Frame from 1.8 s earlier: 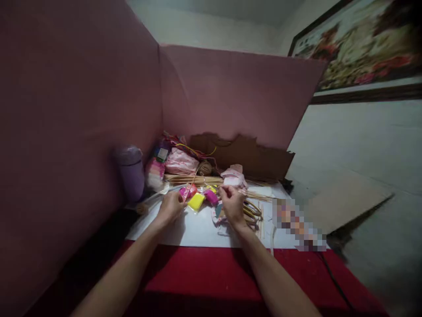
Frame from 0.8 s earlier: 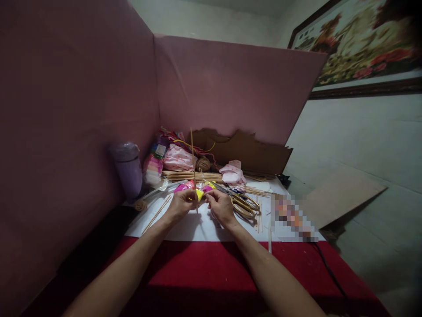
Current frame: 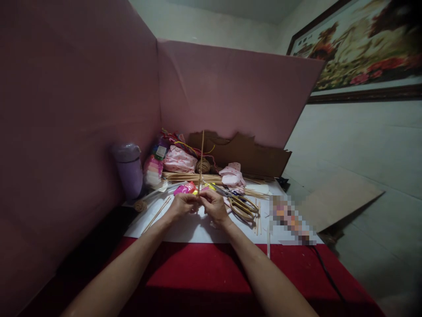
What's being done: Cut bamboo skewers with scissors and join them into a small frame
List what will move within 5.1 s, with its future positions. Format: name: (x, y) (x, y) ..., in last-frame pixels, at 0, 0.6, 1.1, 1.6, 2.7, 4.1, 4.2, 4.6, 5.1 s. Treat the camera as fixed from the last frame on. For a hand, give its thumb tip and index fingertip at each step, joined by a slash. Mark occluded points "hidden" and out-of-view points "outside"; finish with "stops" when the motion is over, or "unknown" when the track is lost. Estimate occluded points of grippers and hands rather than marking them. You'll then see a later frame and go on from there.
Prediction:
gold-handled scissors: (236, 204) (236, 204) (236, 204) (235, 201) (255, 205) (227, 221) (227, 221) stops
long bamboo skewer: (201, 169) (199, 172) (203, 171) (197, 173) (197, 173) (214, 192) stops
short bamboo stick: (199, 191) (197, 197) (200, 194) (196, 196) (194, 199) hidden hidden hidden hidden
left hand: (203, 205)/(201, 206) (197, 191)/(198, 187) (207, 183)/(206, 188) (200, 185)/(200, 189) (200, 185)/(199, 190) (211, 198)/(208, 206) stops
right hand: (199, 197)/(196, 199) (198, 198)/(196, 202) (198, 198)/(197, 203) (236, 199)/(234, 200) (249, 204)/(250, 204) (226, 225)/(227, 221) (225, 225)/(227, 220) (223, 223)/(226, 219) (221, 223)/(225, 219)

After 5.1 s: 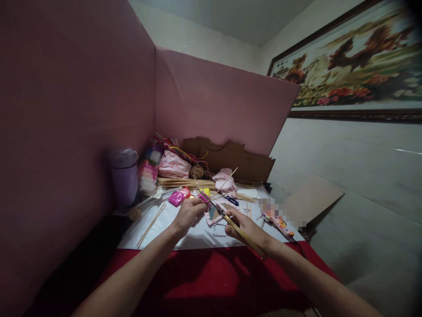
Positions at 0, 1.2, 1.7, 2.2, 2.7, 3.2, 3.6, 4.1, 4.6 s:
gold-handled scissors: (231, 224) (230, 223) (230, 222) (230, 222) (229, 222) (229, 224) (227, 224) (224, 227) (222, 226)
left hand: (209, 204)/(208, 210) (209, 204)/(206, 210) (209, 204)/(207, 210) (209, 204)/(206, 210) (209, 203)/(206, 210) (208, 204)/(206, 213) (207, 203)/(206, 210) (206, 213)/(196, 216) (202, 204)/(202, 211)
right hand: (223, 228)/(224, 224) (223, 226)/(221, 223) (223, 226)/(221, 223) (221, 227)/(222, 222) (220, 226)/(220, 225) (218, 231)/(222, 228) (216, 230)/(220, 226) (217, 242)/(219, 225) (211, 232)/(217, 226)

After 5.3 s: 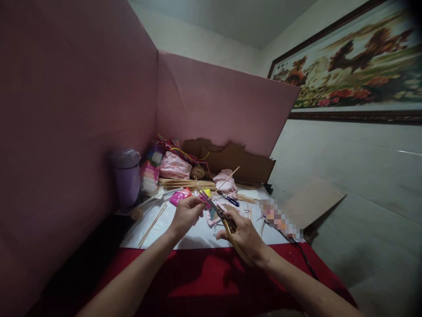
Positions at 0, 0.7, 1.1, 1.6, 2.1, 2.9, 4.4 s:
gold-handled scissors: (226, 225) (227, 229) (228, 226) (224, 209) (235, 218) stops
long bamboo skewer: (210, 198) (211, 205) (206, 195) (202, 187) (209, 195) (209, 204) (196, 206)
left hand: (207, 203)/(203, 208) (205, 219)/(196, 220) (203, 205)/(197, 208) (202, 196)/(201, 200) (206, 202)/(207, 205) (207, 207)/(206, 212) (200, 195)/(198, 196)
right hand: (215, 235)/(222, 220) (221, 252)/(223, 228) (222, 241)/(223, 222) (229, 213)/(228, 209) (212, 199)/(207, 192) (210, 203)/(213, 203) (230, 192)/(227, 192)

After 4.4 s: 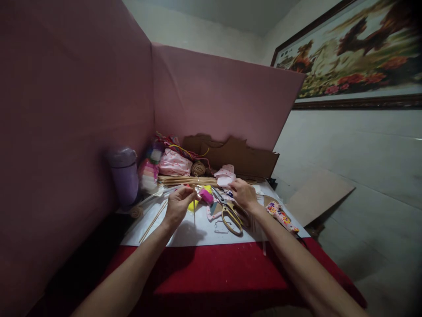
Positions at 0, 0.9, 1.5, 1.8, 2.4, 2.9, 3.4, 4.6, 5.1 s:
short bamboo stick: (195, 206) (200, 201) (210, 200) (216, 197) (214, 193) (214, 194) (214, 193) (220, 186) (221, 186)
small bunch of long bamboo skewers: hidden hidden hidden hidden hidden hidden (189, 179) (184, 165) (180, 199)
left hand: (199, 193)/(196, 194) (195, 192)/(193, 196) (164, 207)/(161, 207) (182, 193)/(184, 195) (194, 184)/(194, 185) (194, 187)/(194, 186) (192, 180)/(193, 181) (186, 165)/(186, 167) (183, 194)/(186, 196)
right hand: (230, 188)/(228, 188) (197, 208)/(198, 214) (212, 195)/(210, 201) (216, 192)/(215, 199) (212, 193)/(211, 200) (211, 194)/(210, 201) (211, 194)/(210, 201) (216, 196)/(214, 197) (218, 194)/(216, 195)

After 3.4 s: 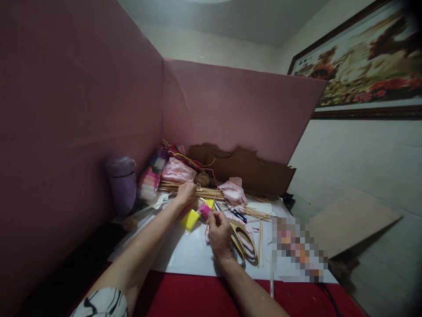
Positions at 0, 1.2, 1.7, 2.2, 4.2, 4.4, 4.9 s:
short bamboo stick: (214, 210) (221, 204) (223, 203) (218, 206) (214, 204) stops
small bunch of long bamboo skewers: (191, 190) (185, 177) (178, 213) (178, 210) (186, 210) stops
pair of cut bamboo skewers: (140, 247) (140, 247) (140, 247) (140, 247) (140, 247) (140, 247) (142, 237)
left hand: (194, 191)/(195, 192) (186, 176)/(187, 178) (182, 207)/(185, 210) (186, 206)/(186, 208) unknown
right hand: (211, 211)/(209, 219) (216, 216)/(214, 216) (218, 213)/(216, 213) (214, 213)/(212, 216) stops

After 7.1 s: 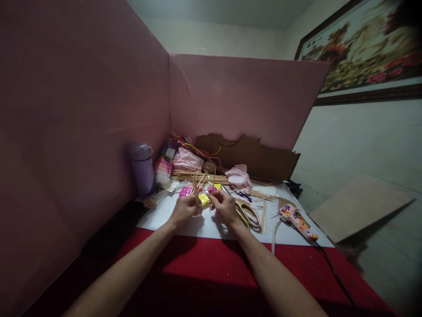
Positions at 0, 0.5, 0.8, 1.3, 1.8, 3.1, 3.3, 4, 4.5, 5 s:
gold-handled scissors: (244, 211) (244, 211) (244, 211) (244, 211) (244, 211) (244, 211) (244, 211) (234, 206) (248, 219) (242, 215)
short bamboo stick: (213, 189) (214, 207) (213, 224) (214, 228) (214, 232) stops
pair of cut bamboo skewers: (196, 196) (192, 193) (191, 194) (199, 225) (202, 206) (204, 193) (205, 192) (204, 193) (208, 191) (212, 196)
left hand: (206, 206)/(203, 206) (201, 204)/(200, 202) (202, 205)/(200, 204) (207, 231)/(205, 232) (198, 195)/(198, 198) (210, 188)/(211, 198) (211, 189)/(213, 200) (210, 190)/(212, 199) (211, 191)/(214, 200) (214, 194)/(215, 204)
right hand: (210, 196)/(211, 199) (211, 212)/(211, 205) (215, 222)/(214, 224) (201, 197)/(206, 203) (204, 189)/(210, 196) (208, 188)/(210, 192) (207, 187)/(211, 192) (242, 216)/(237, 202) (242, 233)/(244, 216) (233, 225)/(234, 216)

